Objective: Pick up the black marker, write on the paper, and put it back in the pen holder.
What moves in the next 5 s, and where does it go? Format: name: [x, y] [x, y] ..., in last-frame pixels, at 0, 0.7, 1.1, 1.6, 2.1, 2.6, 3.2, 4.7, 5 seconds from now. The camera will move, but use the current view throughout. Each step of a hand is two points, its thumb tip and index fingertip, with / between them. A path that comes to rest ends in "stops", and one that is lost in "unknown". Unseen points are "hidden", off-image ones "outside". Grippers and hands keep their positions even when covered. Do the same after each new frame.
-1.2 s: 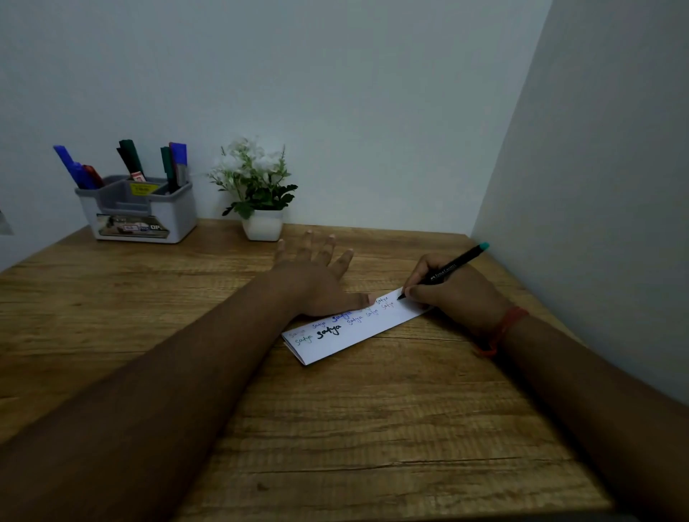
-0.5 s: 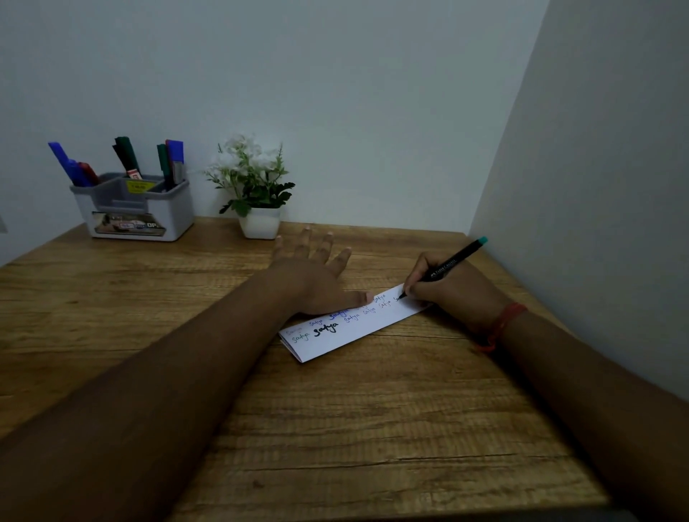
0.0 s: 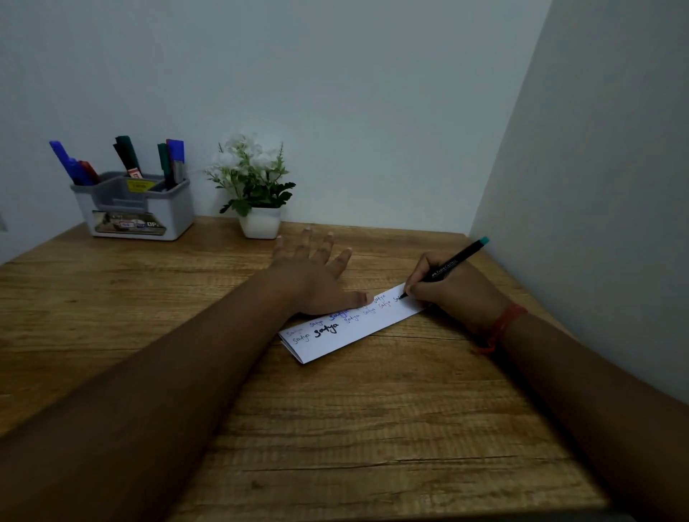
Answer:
black marker with teal end: [446, 267] [448, 264] [450, 261] [474, 246] [394, 216] [395, 234] [380, 241] [133, 132] [128, 133]
black marker cap: hidden hidden hidden [310, 293] [308, 287] [312, 253] [323, 263] [100, 117] hidden
left hand: [370, 295]/[348, 246] [370, 296]/[348, 247] [370, 297]/[349, 247] [346, 265]/[331, 233] [306, 287]/[306, 283] [308, 255]/[314, 255] [325, 268]/[325, 264] [98, 254]/[78, 209] [98, 250]/[81, 208]
right hand: [413, 290]/[414, 291] [416, 286]/[417, 288] [419, 285]/[420, 285] [428, 259]/[432, 256] [360, 228]/[357, 223] [359, 235]/[358, 243] [345, 248]/[356, 249] [142, 136]/[144, 139] [131, 106]/[139, 111]

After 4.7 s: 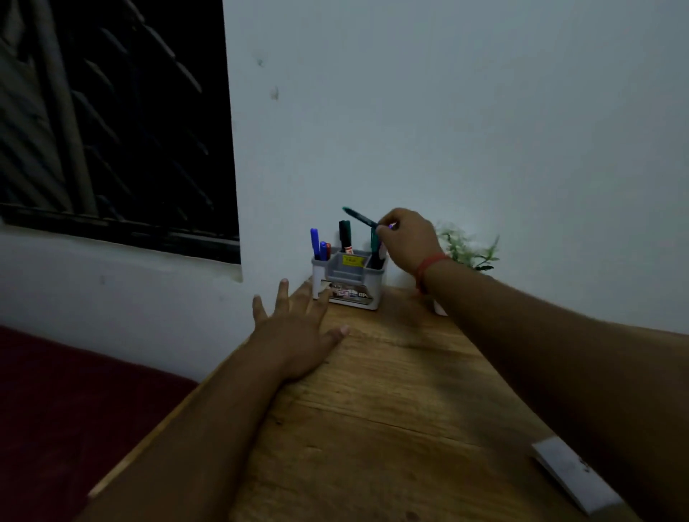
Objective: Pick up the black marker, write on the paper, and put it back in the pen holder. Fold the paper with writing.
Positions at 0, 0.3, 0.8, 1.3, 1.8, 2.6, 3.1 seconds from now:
black marker with teal end: [371, 223] [361, 222] [361, 234] [355, 242] stops
folded white paper with writing: [581, 474] [581, 474] [581, 474] [581, 474] [581, 474] [590, 413] [587, 412]
left hand: [346, 324]/[328, 283] [345, 320]/[328, 281] [349, 323]/[332, 283] [354, 327]/[338, 283] [528, 395]/[498, 324] [545, 422]/[526, 380] [531, 409]/[508, 376]
right hand: [383, 227]/[380, 229] [372, 203]/[373, 205] [367, 240]/[366, 217] [418, 276]/[417, 261] [640, 398]/[624, 382] [672, 442]/[659, 408] [671, 439]/[654, 405]

